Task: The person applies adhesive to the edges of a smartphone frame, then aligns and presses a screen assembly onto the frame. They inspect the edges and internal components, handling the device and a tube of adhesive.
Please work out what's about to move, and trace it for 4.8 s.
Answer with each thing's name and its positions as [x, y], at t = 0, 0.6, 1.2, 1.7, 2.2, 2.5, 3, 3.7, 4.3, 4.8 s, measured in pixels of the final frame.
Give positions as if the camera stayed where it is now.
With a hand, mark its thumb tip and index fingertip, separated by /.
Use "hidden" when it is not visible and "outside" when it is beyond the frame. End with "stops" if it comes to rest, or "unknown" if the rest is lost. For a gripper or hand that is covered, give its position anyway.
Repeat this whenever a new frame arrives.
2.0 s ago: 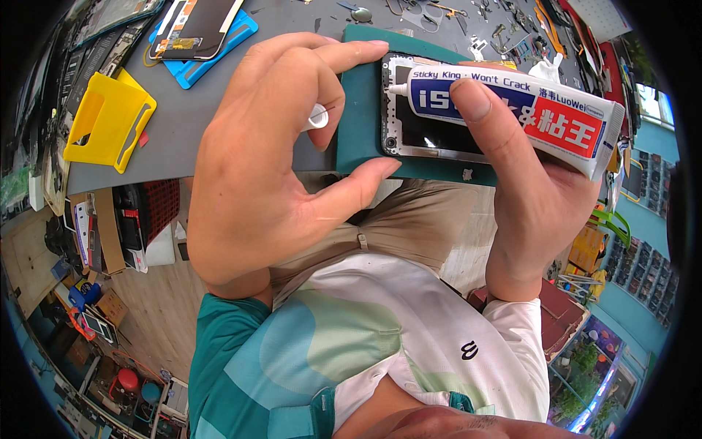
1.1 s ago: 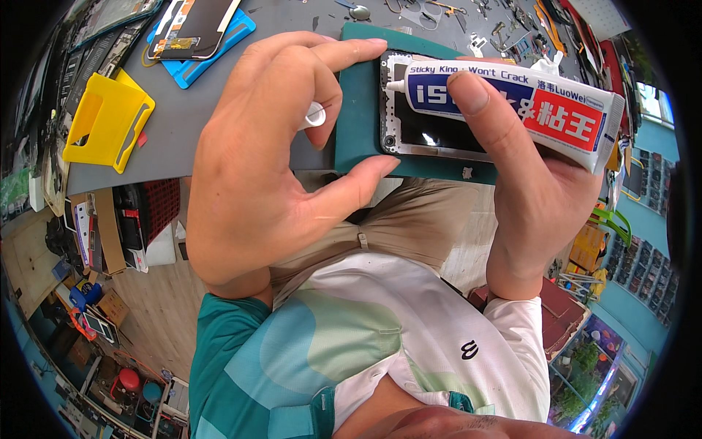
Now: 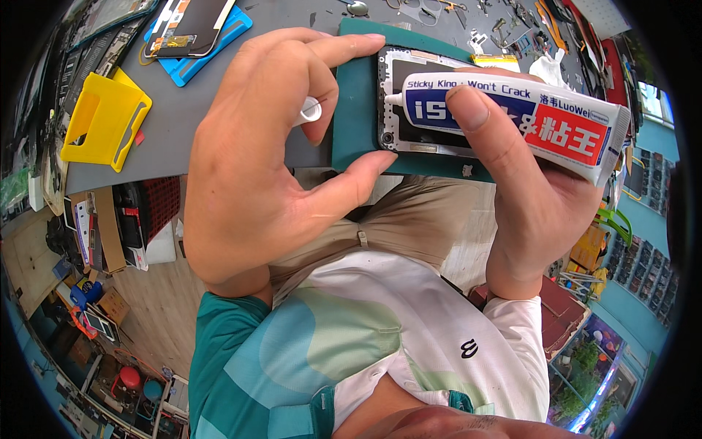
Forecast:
white, blue and red adhesive tube: [510, 119] [511, 125] [509, 128] [508, 130] [507, 134] [506, 137] [507, 143] [506, 139] [505, 129] [506, 142]
right hand: [463, 116]/[471, 83] [463, 123]/[471, 85] [461, 125]/[467, 87] [462, 125]/[464, 94] [456, 130]/[463, 98] [452, 138]/[461, 105] [453, 145]/[461, 112] [453, 145]/[463, 108] [454, 132]/[460, 96] [453, 147]/[462, 115]

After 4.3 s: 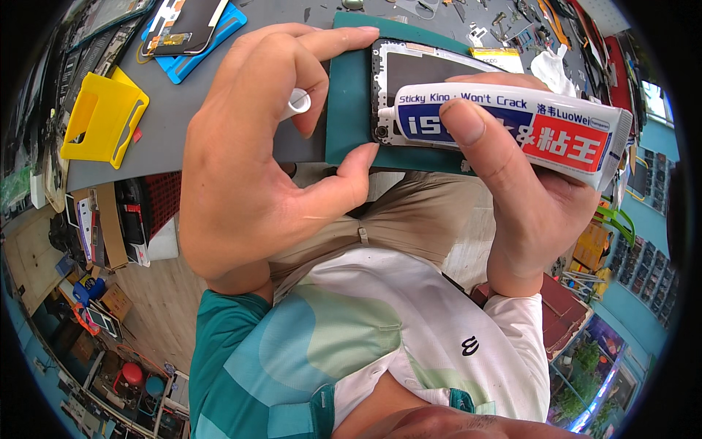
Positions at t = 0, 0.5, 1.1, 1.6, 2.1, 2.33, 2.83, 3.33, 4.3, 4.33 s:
white, blue and red adhesive tube: [507, 124] [507, 138] [511, 146] [510, 144] [512, 123] [511, 122] [510, 124] [520, 130] [523, 142] [520, 140]
small white tube cap: [298, 102] hidden hidden [302, 100] [307, 99] [308, 98] [307, 100] [314, 99] [305, 109] [302, 108]
right hand: [453, 127]/[460, 90] [452, 143]/[462, 109] [453, 155]/[466, 120] [453, 155]/[465, 120] [458, 151]/[469, 103] [459, 152]/[473, 101] [477, 122]/[493, 91] [488, 124]/[501, 96] [488, 146]/[495, 110] [487, 143]/[494, 109]

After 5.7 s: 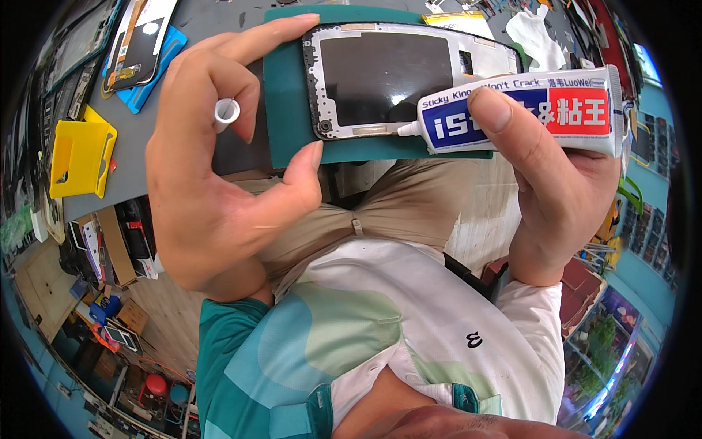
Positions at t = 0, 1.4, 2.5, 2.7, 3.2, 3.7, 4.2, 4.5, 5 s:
white, blue and red adhesive tube: [518, 112] [546, 118] [560, 127] [561, 128] [566, 132] [577, 135] [576, 135] [581, 137] [583, 142]
small white tube cap: [226, 112] [212, 118] [204, 120] [203, 121] [202, 120] stops
left hand: [285, 146]/[246, 126] [281, 141]/[237, 115] [271, 143]/[236, 117] [271, 143]/[237, 117] [276, 142]/[235, 116] [274, 143]/[232, 115] [271, 140]/[229, 116] [270, 140]/[231, 114] [273, 142]/[231, 121]
right hand: [483, 104]/[497, 83] [518, 109]/[527, 96] [548, 117]/[551, 110] [549, 116]/[554, 115] [559, 122]/[561, 115] [562, 117]/[564, 116] [566, 121]/[571, 120] [569, 122]/[573, 122] [575, 128]/[578, 122]

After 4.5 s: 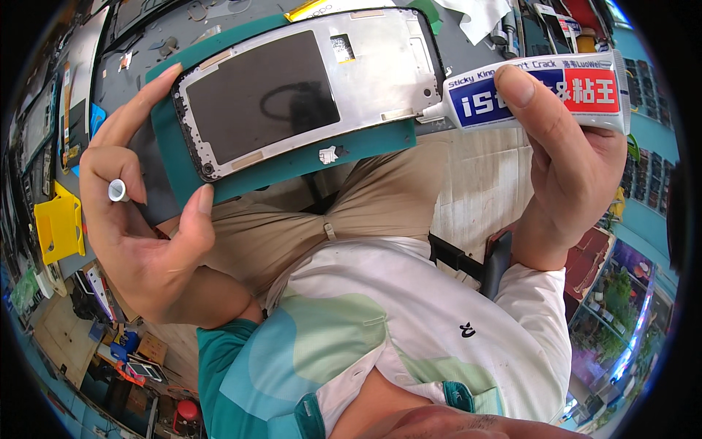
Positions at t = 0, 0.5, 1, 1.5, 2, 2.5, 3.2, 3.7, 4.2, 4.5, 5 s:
white, blue and red adhesive tube: [537, 92] [543, 98] [546, 94] [551, 95] [597, 118] [593, 147] [487, 184] [479, 175] [471, 178] [486, 168] [481, 184]
small white tube cap: [117, 191] [118, 196] [116, 190] [117, 188] [117, 190] [58, 268] [409, 240] hidden hidden hidden [403, 231]
left hand: [185, 186]/[138, 181] [187, 188]/[139, 187] [189, 187]/[139, 180] [186, 185]/[139, 180] [188, 189]/[134, 187] [76, 245]/[73, 237] [416, 253]/[418, 196] [391, 236]/[410, 208] [396, 217]/[398, 201] [355, 214]/[363, 199] [408, 245]/[396, 193]
right hand: [515, 78]/[526, 75] [528, 83]/[533, 75] [531, 82]/[536, 74] [539, 88]/[543, 77] [611, 108]/[583, 73] [605, 166]/[587, 120] [504, 220]/[456, 158] [482, 201]/[440, 160] [447, 216]/[438, 157] [464, 202]/[451, 142] [473, 219]/[442, 160]

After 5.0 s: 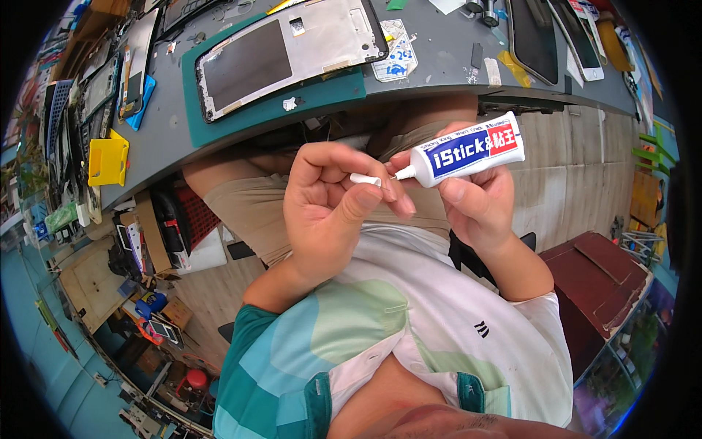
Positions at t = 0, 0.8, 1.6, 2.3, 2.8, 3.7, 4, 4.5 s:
white, blue and red adhesive tube: [466, 150] [461, 152] [462, 151] [478, 160] [471, 152] [461, 176] [533, 153] outside
small white tube cap: [365, 180] [370, 183] [372, 181] [370, 172] [367, 175] [381, 182] [436, 172] hidden
left hand: [364, 191]/[363, 146] [358, 188]/[352, 175] [360, 187]/[356, 172] [374, 186]/[353, 170] [376, 185]/[354, 170] [378, 195]/[367, 175] [378, 175]/[385, 169] [345, 164]/[344, 145]
right hand: [450, 182]/[429, 130] [445, 187]/[427, 131] [447, 185]/[426, 129] [437, 192]/[449, 132] [435, 185]/[443, 133] [414, 210]/[426, 156] [482, 196]/[497, 122] [562, 4]/outside

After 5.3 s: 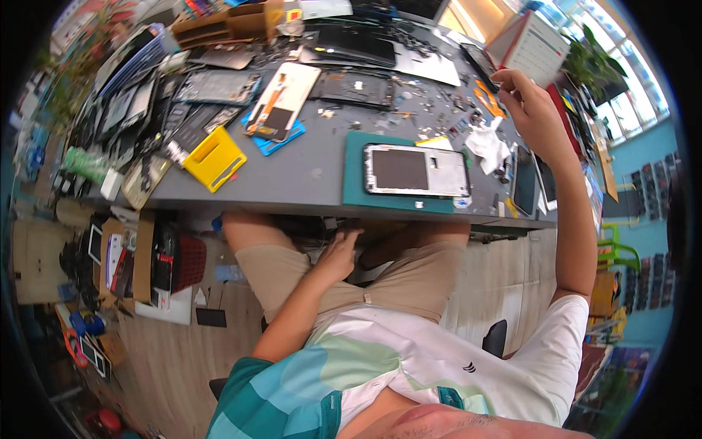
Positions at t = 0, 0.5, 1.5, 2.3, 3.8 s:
phone screen assembly with orange flex cable: [283, 101] [283, 101] [275, 111] [272, 104] [418, 281]
left hand: [358, 250]/[358, 235] [363, 245]/[357, 247] [368, 264]/[362, 251] [369, 267]/[362, 254] [380, 238]/[445, 276]
right hand: [498, 93]/[500, 85] [365, 94]/[339, 60] [312, 91]/[275, 88] [315, 97]/[270, 69] [451, 279]/[416, 227]

